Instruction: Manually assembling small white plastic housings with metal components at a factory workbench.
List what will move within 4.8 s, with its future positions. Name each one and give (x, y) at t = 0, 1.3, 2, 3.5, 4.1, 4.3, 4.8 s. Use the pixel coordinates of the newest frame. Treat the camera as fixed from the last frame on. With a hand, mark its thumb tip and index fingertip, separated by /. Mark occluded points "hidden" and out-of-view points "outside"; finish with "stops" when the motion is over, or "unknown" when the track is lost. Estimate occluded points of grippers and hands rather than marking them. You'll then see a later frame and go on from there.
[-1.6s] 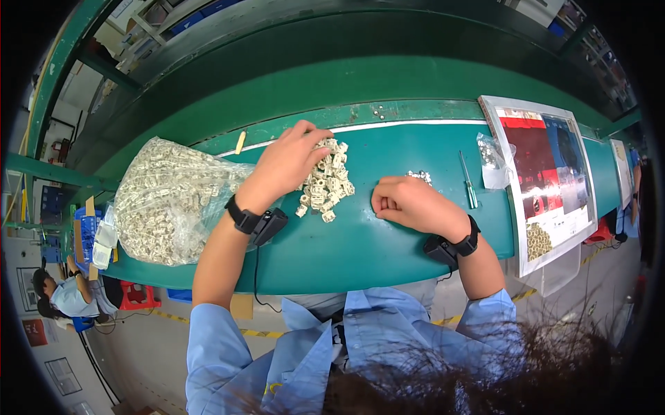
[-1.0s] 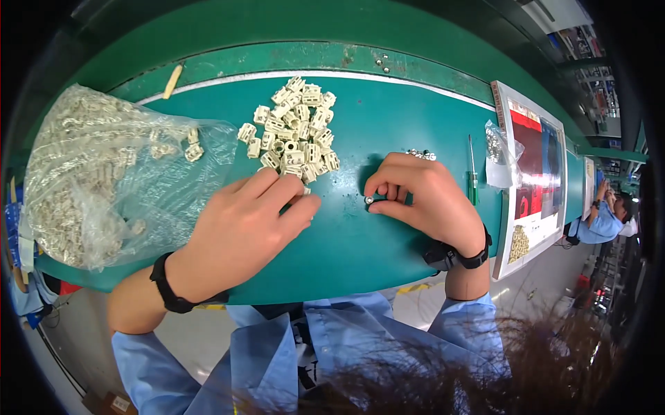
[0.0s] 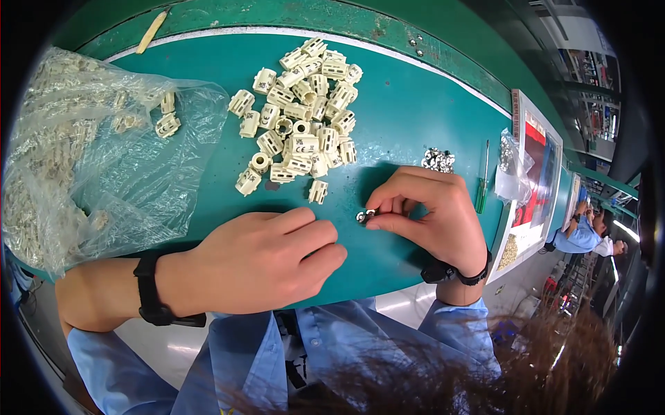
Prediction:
white plastic housing: hidden hidden (325, 261) (324, 261) (322, 262) (322, 261) (325, 275)
small metal disc: (364, 216) (345, 234) (340, 237) (327, 262) hidden hidden hidden
left hand: (308, 271)/(323, 257) (311, 269)/(326, 257) (304, 266)/(314, 252) (306, 267)/(309, 250) (304, 268)/(309, 252) (305, 269)/(310, 251) (299, 262)/(323, 243)
right hand: (370, 223)/(374, 211) (354, 244)/(347, 228) (350, 250)/(349, 232) (336, 272)/(335, 256) (333, 273)/(334, 254) (335, 272)/(336, 254) (364, 211)/(362, 195)

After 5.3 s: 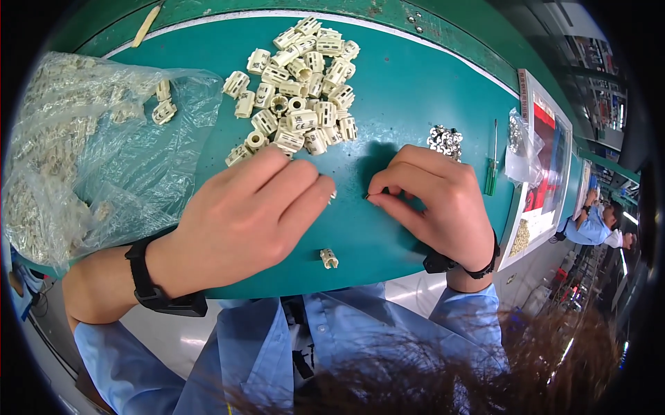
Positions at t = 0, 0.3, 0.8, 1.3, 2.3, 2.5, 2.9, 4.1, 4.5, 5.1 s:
white plastic housing: (331, 196) (339, 224) (336, 225) (332, 226) (333, 228) (334, 229) (335, 253) stops
small metal disc: (367, 196) (352, 208) (349, 214) (367, 218) (332, 230) hidden hidden hidden hidden hidden
small metal disc: hidden hidden hidden hidden hidden hidden (375, 210) (363, 221) (373, 248) (325, 234)
left hand: (287, 210)/(317, 179) (309, 236)/(327, 210) (299, 239)/(328, 224) (309, 233)/(325, 215) unknown
right hand: (378, 201)/(378, 189) (365, 215)/(365, 199) (362, 220)/(359, 204) (369, 226)/(370, 210) (343, 241)/(343, 224) (346, 240)/(347, 222) (383, 217)/(384, 204) (368, 231)/(368, 218) (370, 259)/(367, 239) (334, 240)/(331, 221)

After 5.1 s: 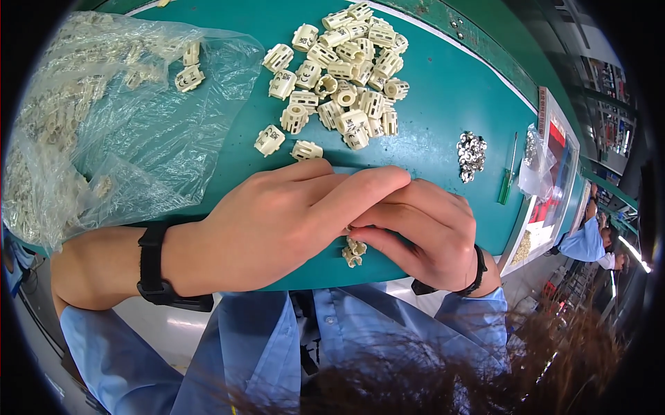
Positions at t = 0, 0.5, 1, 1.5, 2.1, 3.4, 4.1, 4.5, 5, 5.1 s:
white plastic housing: (346, 230) (347, 229) (350, 248) (350, 242) stops
white plastic housing: (306, 151) (306, 151) (306, 151) hidden hidden (342, 213) (346, 213) (349, 219) (352, 226) (354, 234)
small metal disc: hidden hidden (411, 201) (401, 201) (388, 200) (413, 231) (372, 219) (350, 213) hidden hidden
left hand: (338, 227)/(397, 175) (340, 228)/(399, 177) (331, 247)/(388, 219) (273, 193)/(304, 156) (295, 204)/(322, 184) (320, 220)/(336, 203) (335, 219)/(339, 203) unknown
right hand: (357, 235)/(358, 216) (358, 238)/(360, 217) (421, 208)/(422, 195) (412, 211)/(407, 202) (398, 208)/(389, 196) (403, 244)/(407, 217) unknown

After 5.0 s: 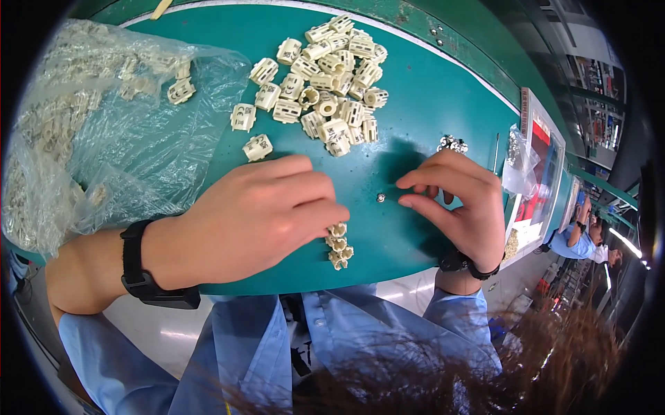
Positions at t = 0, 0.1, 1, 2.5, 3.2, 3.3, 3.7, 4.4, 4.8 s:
white plastic housing: (338, 229) (340, 237) (356, 245) stops
white plastic housing: hidden hidden hidden (334, 219) (335, 219) (340, 222) (339, 225) (342, 225) (345, 240)
small metal disc: (381, 197) (381, 197) (384, 218) (368, 210) (364, 209) hidden hidden hidden hidden
left hand: (311, 235)/(332, 219) (310, 240)/(337, 226) (308, 208)/(332, 195) (316, 224)/(330, 208) (318, 229)/(328, 210) (321, 231)/(328, 212) (322, 230)/(326, 212) (320, 230)/(327, 212) (307, 231)/(344, 217)
right hand: (400, 204)/(404, 183) (392, 209)/(393, 191) (385, 221)/(377, 203) (374, 217)/(374, 201) (370, 217)/(370, 205) (365, 221)/(364, 209) (349, 231)/(348, 218) (357, 232)/(359, 215) (450, 168)/(453, 154)

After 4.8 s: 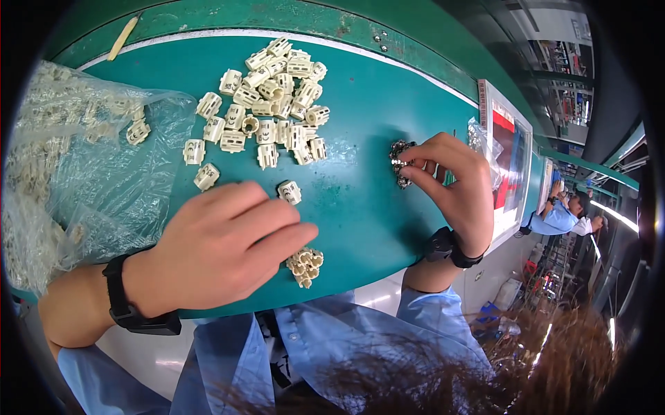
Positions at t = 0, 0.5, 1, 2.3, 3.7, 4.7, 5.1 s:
white plastic housing: (290, 192) hidden hidden hidden (296, 235) (296, 249) (296, 249)
white plastic housing: (207, 176) (207, 176) (207, 176) (207, 176) (207, 176) (207, 176) (236, 194)
small metal disc: hidden (392, 162) hidden (334, 222) (299, 235) hidden hidden
left hand: (269, 250)/(300, 233) (260, 213)/(283, 192) (275, 248)/(292, 227) (272, 250)/(298, 228) (273, 245)/(284, 224) (244, 247)/(272, 226) (184, 205)/(201, 171)
right hand: (406, 171)/(407, 156) (399, 170)/(398, 155) (347, 206)/(343, 199) (343, 229)/(340, 215) (310, 247)/(307, 227) (344, 211)/(344, 198) (343, 212)/(346, 198)

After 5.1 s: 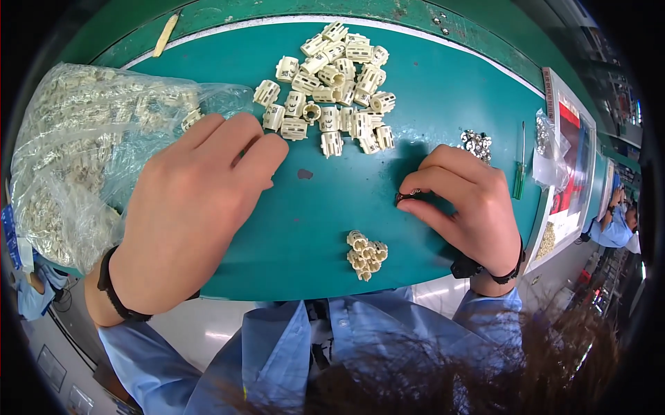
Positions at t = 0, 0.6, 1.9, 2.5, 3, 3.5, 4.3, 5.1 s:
white plastic housing: (300, 183) (342, 210) (356, 222) (355, 222) (339, 212) (347, 221) stops
small metal disc: (399, 197) (391, 204) (354, 220) hidden hidden hidden hidden hidden
green-handled screwdriver: (519, 174) (519, 174) (519, 174) (519, 174) (519, 174) (464, 254) (383, 265) (374, 270)
left hand: (245, 192)/(261, 160) (321, 224)/(345, 200) (340, 227)/(347, 208) (335, 231)/(350, 215) (321, 221)/(339, 204) (324, 227)/(342, 213) (317, 230)/(344, 213) (321, 233)/(344, 218)
right hand: (409, 205)/(413, 191) (402, 212)/(404, 197) (372, 230)/(365, 215) (407, 215)/(410, 194) (522, 183)/(527, 168) (486, 289)/(490, 241) (354, 310)/(373, 279) (351, 296)/(366, 277)

